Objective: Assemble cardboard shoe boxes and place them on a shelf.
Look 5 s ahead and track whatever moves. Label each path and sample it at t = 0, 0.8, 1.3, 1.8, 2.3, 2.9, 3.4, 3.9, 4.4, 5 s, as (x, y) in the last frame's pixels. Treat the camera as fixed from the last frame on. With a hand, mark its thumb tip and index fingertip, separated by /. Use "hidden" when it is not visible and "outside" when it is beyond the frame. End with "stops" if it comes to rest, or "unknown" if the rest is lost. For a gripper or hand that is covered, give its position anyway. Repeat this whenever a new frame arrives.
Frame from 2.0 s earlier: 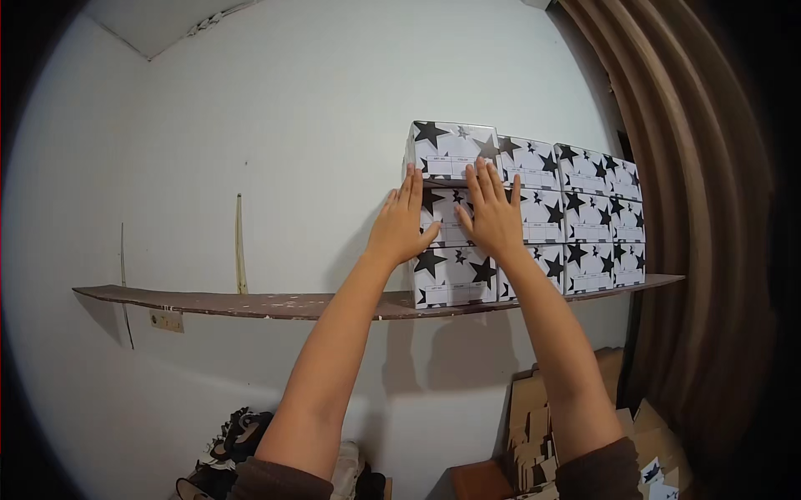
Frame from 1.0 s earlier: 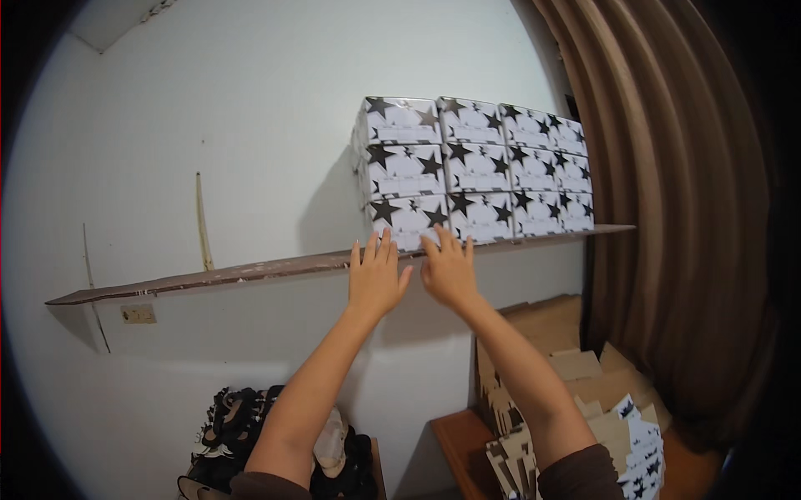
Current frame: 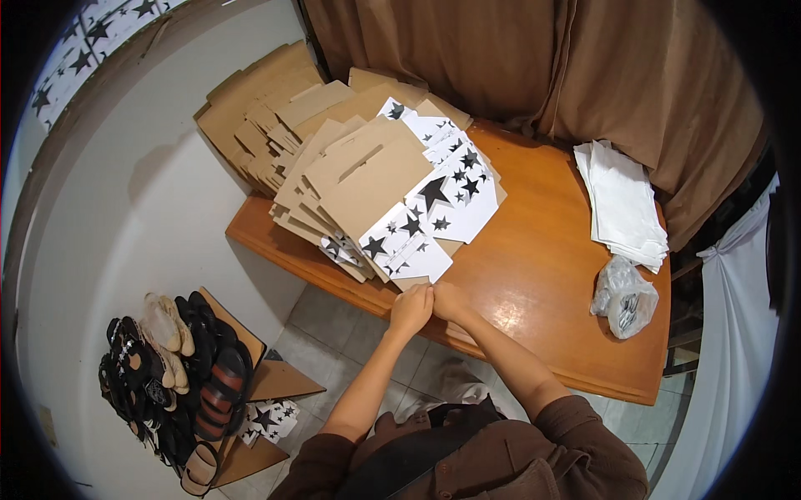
foldable star-patterned cardboard shoe box: (407, 200) (402, 179) (454, 175) (566, 218) (624, 228) (618, 238) (629, 239) (618, 247) (602, 236) (601, 231)
left hand: (431, 288)/(429, 286) (412, 229)/(403, 213) (477, 219)/(479, 218) (536, 231)/(541, 234) (527, 249)/(534, 257) (559, 251)/(547, 226) (547, 273)/(566, 252) (541, 325)/(554, 265) (563, 251)/(562, 216) (533, 236)/(537, 193)
right hand: (429, 294)/(433, 297) (441, 267)/(452, 256) (520, 265)/(513, 257) (584, 281)/(575, 275) (624, 267)/(626, 262) (600, 265)/(602, 259) (609, 272)/(606, 254) (600, 281)/(600, 265) (583, 283)/(594, 260) (568, 277)/(584, 260)

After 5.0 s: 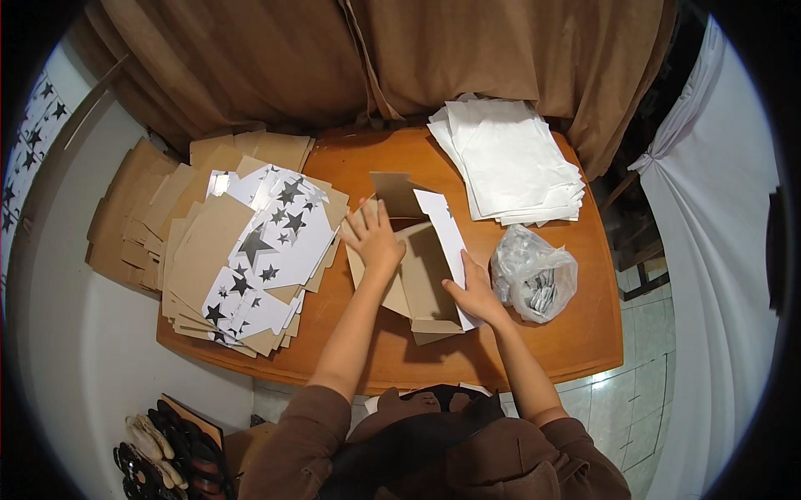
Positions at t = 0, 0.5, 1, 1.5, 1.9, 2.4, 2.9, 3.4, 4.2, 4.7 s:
foldable star-patterned cardboard shoe box: (416, 259) (423, 269) (421, 271) (422, 265) (426, 274) (423, 275) (424, 269) (422, 269) (432, 272) (435, 278)
left hand: (397, 248)/(381, 200) (402, 294)/(390, 247) (412, 294)/(402, 250) (396, 245)/(399, 200) (405, 253)/(409, 213) (443, 371)/(454, 347) (435, 306)/(432, 300) (432, 308)/(426, 307) (407, 213)/(411, 185) (419, 237)/(432, 229)
right hand: (443, 285)/(464, 251) (451, 271)/(466, 242) (450, 283)/(458, 242) (440, 287)/(455, 250) (438, 289)/(458, 258) (450, 280)/(463, 258) (459, 277)/(462, 256) (464, 277)/(462, 259) (456, 250)/(455, 232) (439, 258)/(449, 224)

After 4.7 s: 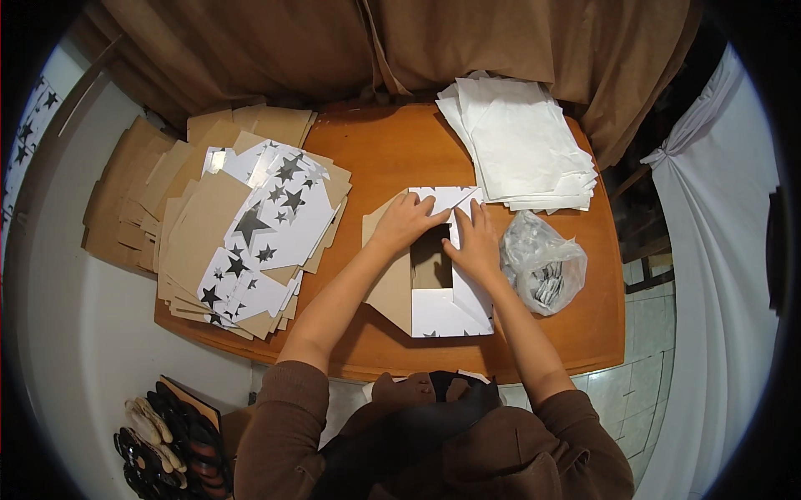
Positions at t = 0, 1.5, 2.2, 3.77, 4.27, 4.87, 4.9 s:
foldable star-patterned cardboard shoe box: (441, 262) (433, 268) (424, 251) (435, 255) (433, 255) (427, 225) (421, 220)
left hand: (426, 220)/(440, 212) (424, 241)/(430, 231) (378, 243)/(359, 222) (405, 290)/(409, 268) (405, 289)/(406, 266) (365, 205)/(351, 199) (358, 199)/(347, 194)
right hand: (446, 242)/(458, 208) (441, 272)/(464, 228) (439, 239)/(416, 212) (463, 282)/(465, 258) (462, 282)/(468, 257) (490, 210)/(493, 201) (489, 203)/(493, 196)

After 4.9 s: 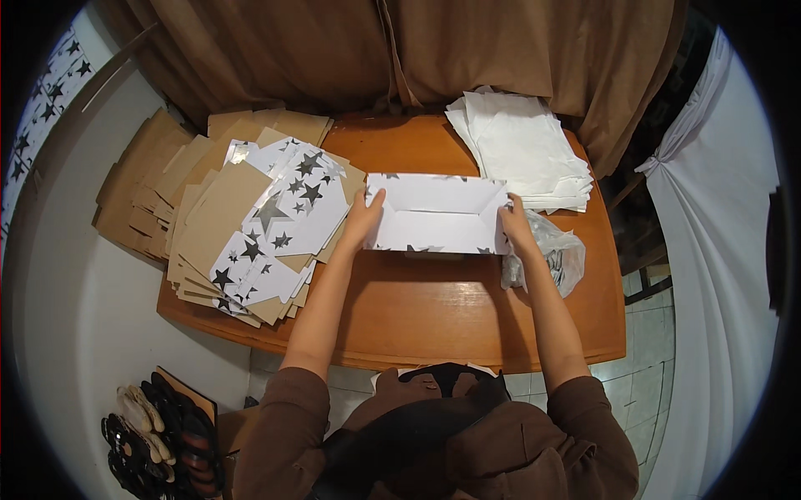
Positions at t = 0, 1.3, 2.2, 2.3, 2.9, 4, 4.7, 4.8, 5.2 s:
foldable star-patterned cardboard shoe box: (437, 215) (439, 214) (440, 208) (444, 215) (445, 242) (449, 241) (452, 231) stops
left hand: (380, 190)/(369, 187) (384, 232)/(377, 223) (433, 249)/(419, 209) (420, 249)/(413, 213) (385, 234)/(390, 220) (390, 241)/(384, 222) stops
right hand: (500, 202)/(503, 197) (505, 227)/(514, 213) (462, 231)/(460, 215) (477, 221)/(478, 201) (497, 195)/(497, 189) (470, 211)/(470, 203) (423, 295)/(402, 268) (455, 299)/(420, 267) (482, 289)/(434, 262)

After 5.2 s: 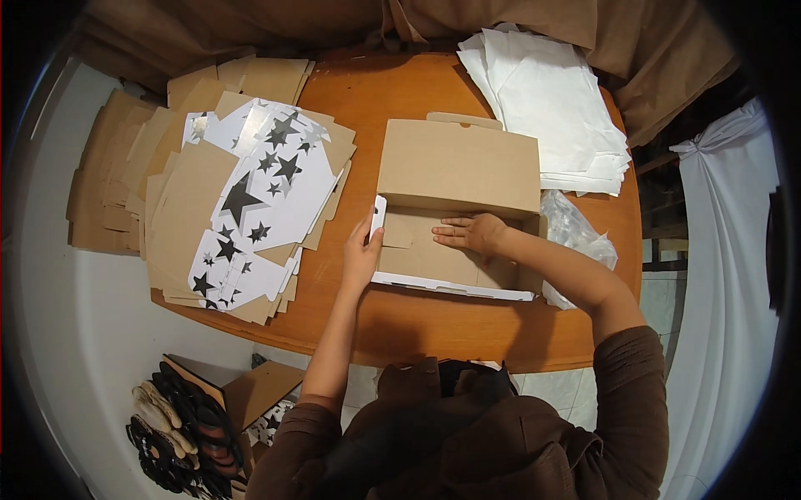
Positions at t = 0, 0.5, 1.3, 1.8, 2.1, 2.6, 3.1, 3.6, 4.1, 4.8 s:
foldable star-patterned cardboard shoe box: (459, 221) (458, 220) (454, 223) (453, 226) (453, 225) (443, 224) (441, 222) (439, 219) (441, 218) (441, 237)
left hand: (381, 229)/(372, 205) (361, 239)/(361, 227) (383, 280)/(390, 268) (375, 284)/(386, 273) (375, 283)/(385, 275) (355, 255)/(359, 241) (484, 318)/(489, 307) (489, 311)/(484, 305) (496, 305)/(490, 303) (348, 263)/(341, 249)
right hand: (489, 271)/(435, 238) (428, 247)/(421, 238) (413, 291)/(407, 278) (506, 299)/(508, 282) (521, 292)/(521, 288) (480, 315)/(473, 299) (514, 296)/(496, 283) (525, 256)/(511, 247) (521, 248)/(517, 248) (449, 223)/(430, 217)

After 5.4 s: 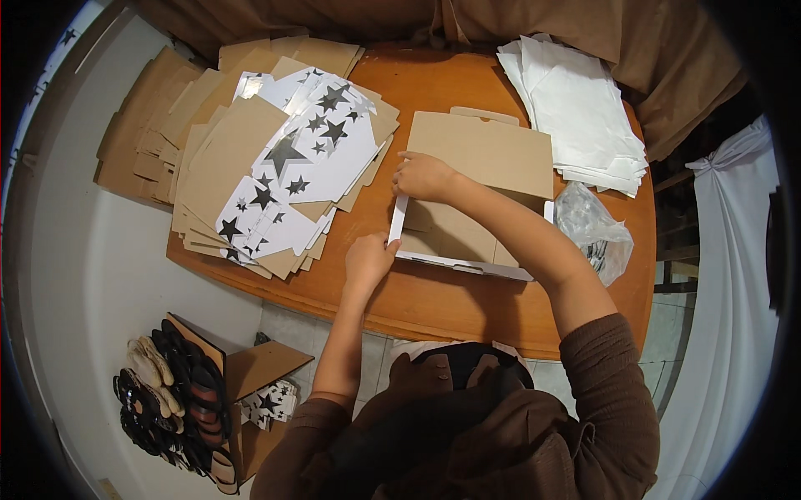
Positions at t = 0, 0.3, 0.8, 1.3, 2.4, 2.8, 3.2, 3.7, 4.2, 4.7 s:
left hand: (397, 241)/(385, 246) (394, 241)/(386, 248) (398, 238)/(387, 233) (530, 252)/(549, 237) (539, 217)/(538, 215) (539, 219)/(541, 218) (534, 231)/(536, 229) (540, 213)/(539, 211) (582, 181)/(597, 166) (567, 175)/(571, 157)
right hand: (408, 191)/(402, 194) (400, 188)/(403, 192) (456, 194)/(436, 189) (542, 260)/(555, 252) (535, 278)/(541, 278) (537, 266)/(539, 270) (534, 245)/(538, 252) (533, 266)/(539, 277) (603, 192)/(606, 192) (593, 162)/(589, 147)

